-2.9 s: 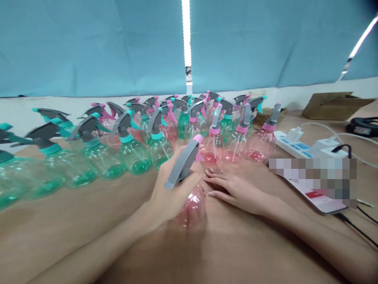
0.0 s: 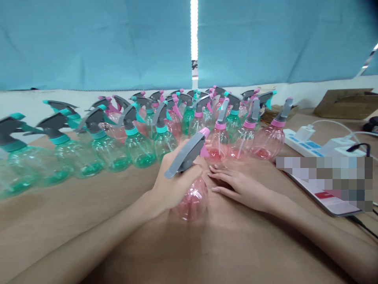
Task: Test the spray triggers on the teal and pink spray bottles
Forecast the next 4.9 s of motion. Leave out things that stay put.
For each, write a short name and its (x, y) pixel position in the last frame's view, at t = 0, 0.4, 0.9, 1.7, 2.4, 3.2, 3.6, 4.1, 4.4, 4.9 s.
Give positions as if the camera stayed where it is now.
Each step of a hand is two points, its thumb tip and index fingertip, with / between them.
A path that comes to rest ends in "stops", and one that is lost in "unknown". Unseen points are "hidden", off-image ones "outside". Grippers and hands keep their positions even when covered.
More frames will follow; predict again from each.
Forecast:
left hand: (196, 167)/(197, 166) (194, 167)/(194, 163) (195, 167)/(195, 163) (195, 167)/(196, 168) (195, 168)/(193, 166) (195, 169)/(195, 162) (194, 168)/(188, 166) (196, 167)/(193, 163) (194, 167)/(193, 163) (196, 167)/(191, 168)

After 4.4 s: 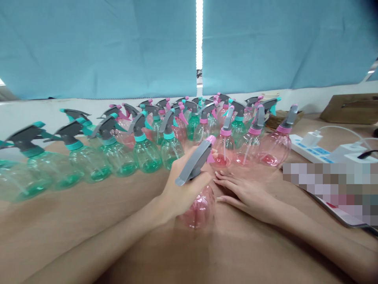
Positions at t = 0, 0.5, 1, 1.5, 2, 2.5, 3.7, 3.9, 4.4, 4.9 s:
pink spray bottle with grey head: (197, 190) (196, 191) (199, 191) (200, 191) (201, 189) (203, 190) (203, 173) (197, 162) (194, 148) (194, 144)
left hand: (204, 174)/(202, 170) (205, 173)/(201, 174) (204, 174)/(199, 172) (204, 172)/(203, 174) (201, 172)/(206, 167) (199, 171)/(203, 172) (184, 185)/(183, 166) (178, 188)/(181, 181) (182, 198)/(188, 193) (181, 197)/(188, 190)

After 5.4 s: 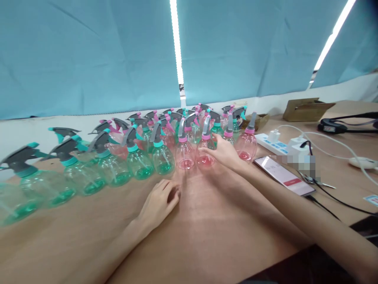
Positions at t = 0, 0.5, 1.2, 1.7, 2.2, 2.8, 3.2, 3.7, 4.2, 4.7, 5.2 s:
pink spray bottle with grey head: (206, 145) (207, 158) (193, 188) (193, 187) (193, 181) stops
left hand: (176, 192)/(180, 188) (191, 172)/(189, 165) (202, 171)/(208, 159) (200, 173)/(205, 171) (198, 174)/(202, 174) (199, 174)/(197, 174) (197, 175)/(192, 175) (198, 176)/(192, 174) (198, 175)/(197, 171) stops
right hand: (202, 148)/(211, 133) (200, 160)/(210, 154) (205, 193)/(200, 181) (206, 178)/(202, 174) (205, 186)/(200, 172) stops

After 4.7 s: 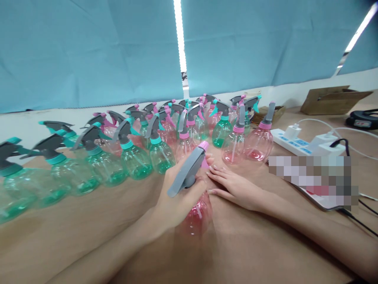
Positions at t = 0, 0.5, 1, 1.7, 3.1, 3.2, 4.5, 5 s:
left hand: (202, 181)/(199, 178) (202, 181)/(199, 179) (202, 181)/(200, 180) (202, 181)/(205, 173) (204, 189)/(206, 189) (206, 189)/(210, 188) (204, 184)/(207, 177) (198, 174)/(202, 163)

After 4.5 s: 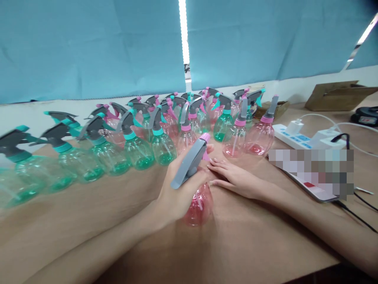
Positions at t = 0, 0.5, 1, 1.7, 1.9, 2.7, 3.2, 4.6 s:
pink spray bottle with grey head: (195, 189) (189, 179) (189, 178) (188, 179) (188, 179) (186, 181) (188, 178) hidden
left hand: (204, 172)/(206, 165) (197, 163)/(202, 152) (196, 163)/(202, 153) (194, 165)/(198, 156) (196, 164)/(203, 152) (193, 163)/(195, 163) (194, 164)/(197, 158) unknown

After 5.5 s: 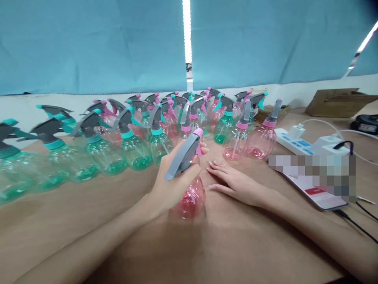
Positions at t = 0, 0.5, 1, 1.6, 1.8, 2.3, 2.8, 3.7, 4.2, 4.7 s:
left hand: (195, 166)/(202, 158) (197, 170)/(199, 168) unknown

